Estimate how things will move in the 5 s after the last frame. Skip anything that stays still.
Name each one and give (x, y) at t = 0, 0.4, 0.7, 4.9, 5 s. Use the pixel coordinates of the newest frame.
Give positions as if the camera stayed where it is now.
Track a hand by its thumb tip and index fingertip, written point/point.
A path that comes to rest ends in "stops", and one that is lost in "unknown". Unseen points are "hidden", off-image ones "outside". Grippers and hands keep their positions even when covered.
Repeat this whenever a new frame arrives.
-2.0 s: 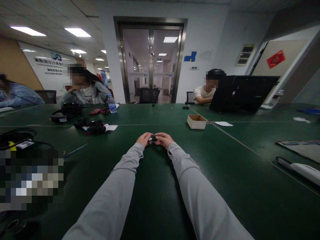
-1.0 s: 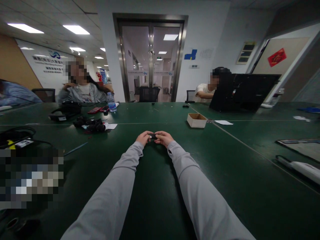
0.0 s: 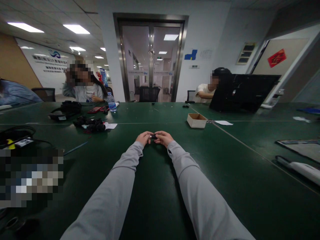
left hand: (150, 136)/(154, 135) (150, 136)/(153, 135) (150, 135)/(153, 134) (156, 133)/(153, 133) (157, 132)/(154, 133)

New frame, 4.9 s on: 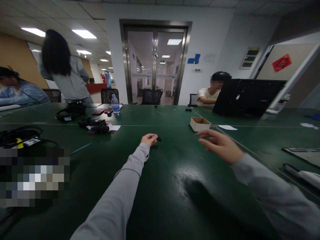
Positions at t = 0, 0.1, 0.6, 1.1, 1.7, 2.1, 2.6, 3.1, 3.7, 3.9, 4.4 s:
left hand: (159, 135)/(156, 136) (161, 135)/(157, 136) (155, 134)/(154, 135) (154, 135)/(153, 137) (154, 133)/(151, 138) (153, 134)/(151, 139) (153, 134)/(151, 140) (152, 134)/(151, 140) (157, 136)/(154, 136) (155, 134)/(154, 137) (153, 133)/(152, 139)

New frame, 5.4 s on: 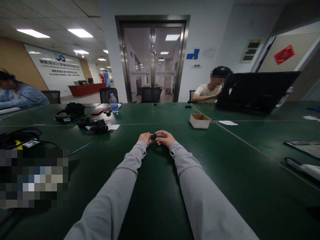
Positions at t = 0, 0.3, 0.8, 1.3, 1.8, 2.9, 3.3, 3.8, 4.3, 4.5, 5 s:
right hand: (156, 139)/(156, 133) (156, 135)/(157, 134) (156, 138)/(156, 133) (155, 137)/(156, 134) (156, 136)/(156, 134) (157, 136)/(158, 133) (156, 136)/(157, 132) (156, 135)/(157, 133) stops

